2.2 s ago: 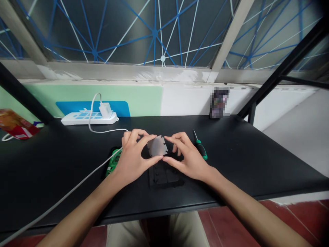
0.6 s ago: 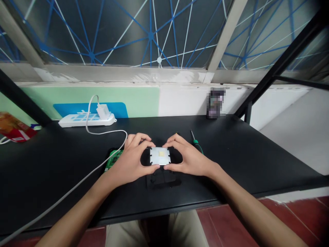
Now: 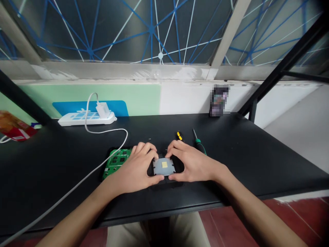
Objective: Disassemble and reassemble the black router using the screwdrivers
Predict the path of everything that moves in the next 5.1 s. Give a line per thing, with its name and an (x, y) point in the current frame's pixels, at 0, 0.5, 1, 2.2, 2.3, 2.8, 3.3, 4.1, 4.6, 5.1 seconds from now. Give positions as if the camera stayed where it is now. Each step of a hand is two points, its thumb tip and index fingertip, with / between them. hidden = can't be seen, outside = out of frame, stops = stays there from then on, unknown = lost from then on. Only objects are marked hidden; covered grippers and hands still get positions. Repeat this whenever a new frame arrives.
yellow and black screwdriver: (181, 139) (181, 139) (183, 143) (180, 131) (179, 130) (184, 131) (182, 133) stops
left hand: (161, 176)/(158, 165) (164, 177)/(159, 163) (165, 184)/(164, 167) (165, 196)/(166, 167) (165, 196)/(167, 165) (169, 193)/(167, 159) (168, 193)/(167, 161) (173, 196)/(170, 162) (174, 188)/(171, 162) (173, 186)/(171, 163)
right hand: (171, 178)/(167, 159) (169, 176)/(165, 158) (180, 139)/(183, 130) (183, 125)/(186, 112) (182, 125)/(185, 112) (188, 120)/(190, 111) (185, 122)/(187, 114) stops

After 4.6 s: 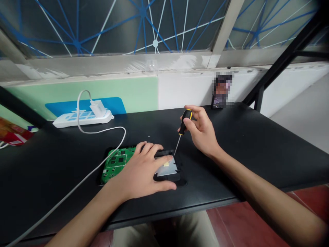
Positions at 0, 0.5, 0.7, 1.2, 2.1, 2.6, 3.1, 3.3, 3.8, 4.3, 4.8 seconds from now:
yellow and black screwdriver: (182, 131) (183, 130) (183, 130) (183, 130) (181, 137) (179, 138) (180, 138) (179, 138) (180, 137) (182, 141) (180, 136)
left hand: (176, 187)/(173, 160) (175, 185)/(172, 160) (175, 185)/(172, 160) (175, 184)/(172, 161) (168, 193)/(162, 150) (165, 196)/(162, 151) stops
right hand: (184, 118)/(185, 108) (185, 118)/(188, 107) (185, 119)/(187, 107) (185, 119)/(188, 108) (185, 136)/(188, 114) (182, 140)/(185, 115) (189, 135)/(184, 116) (186, 135)/(186, 112) (192, 133)/(187, 109) (181, 140)/(184, 120) (186, 133)/(187, 110)

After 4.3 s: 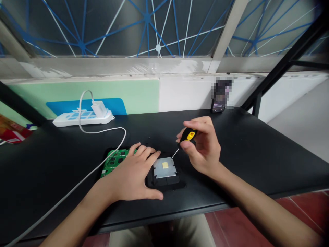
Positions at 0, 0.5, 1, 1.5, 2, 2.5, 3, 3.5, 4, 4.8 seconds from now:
right hand: (181, 142)/(185, 122) (187, 135)/(188, 112) (194, 135)/(187, 115) (177, 142)/(185, 124) (183, 137)/(185, 116) (189, 137)/(185, 115) (193, 137)/(185, 120) (179, 140)/(185, 116) (191, 134)/(186, 120) (194, 131)/(194, 117)

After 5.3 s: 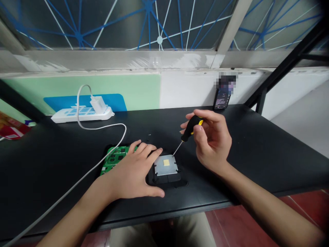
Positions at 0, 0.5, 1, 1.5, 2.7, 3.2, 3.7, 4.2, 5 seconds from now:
yellow and black screwdriver: (186, 136) (187, 135) (193, 128) (194, 128) (193, 134) (190, 136) (187, 137) (191, 134) (188, 151)
left hand: (165, 195)/(164, 151) (165, 195)/(164, 151) (174, 162)/(176, 155) (176, 158)/(178, 159) (166, 176)/(164, 155) (168, 195)/(167, 151) (166, 196)/(167, 150) (166, 194)/(167, 151) (164, 189)/(163, 148)
right hand: (195, 128)/(196, 112) (197, 128)/(198, 111) (201, 120)/(203, 106) (200, 121)/(203, 106) (197, 126)/(200, 110) (199, 128)/(194, 112) (194, 129)/(192, 113) (200, 121)/(197, 109) (174, 153)/(176, 156)

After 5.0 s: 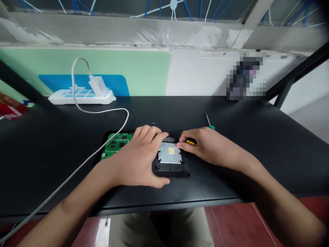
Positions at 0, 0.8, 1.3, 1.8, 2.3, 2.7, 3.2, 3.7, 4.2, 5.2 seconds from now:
silver metal plate with yellow pad: (170, 152) (168, 152) (169, 151) (164, 153) (163, 154) stops
yellow and black screwdriver: (195, 143) (195, 144) (194, 145) (198, 134) (195, 145) (194, 147) (206, 125) (196, 125) stops
left hand: (166, 180)/(168, 137) (171, 167)/(165, 149) (169, 161)/(164, 149) (164, 165)/(159, 151) (162, 166)/(159, 153) (163, 166)/(161, 153) stops
right hand: (179, 144)/(181, 147) (183, 144)/(179, 148) (183, 145)/(178, 146) (188, 131)/(180, 130) (180, 146)/(182, 147) (181, 147)/(181, 149) (203, 120)/(200, 92) (204, 116)/(212, 93) (207, 119)/(205, 96) (206, 116)/(206, 95)

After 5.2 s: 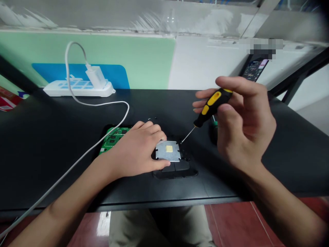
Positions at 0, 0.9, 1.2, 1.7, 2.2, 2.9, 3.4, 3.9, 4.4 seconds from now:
silver metal plate with yellow pad: (168, 151) (168, 150) (168, 150) (167, 129) (179, 125) (180, 126) hidden hidden hidden
yellow and black screwdriver: (203, 118) (203, 116) (201, 117) (204, 118) (215, 118) (222, 115) (205, 134) stops
black router bottom cover: (174, 157) (174, 157) (174, 157) (174, 157) (174, 157) (175, 160) (179, 128) (180, 133) (176, 139)
left hand: (167, 161)/(164, 148) (168, 162)/(164, 146) (167, 163)/(164, 147) (168, 138)/(163, 126) (180, 132)/(173, 124) (168, 182)/(168, 134) (161, 138)/(188, 109) (159, 136)/(179, 130) (167, 162)/(171, 112)
right hand: (218, 107)/(220, 82) (214, 102)/(226, 79) (213, 104)/(224, 80) (213, 109)/(222, 84) (221, 108)/(219, 83) (215, 99)/(220, 86) (197, 104)/(187, 120) (203, 136)/(188, 129) (193, 165)/(180, 123)

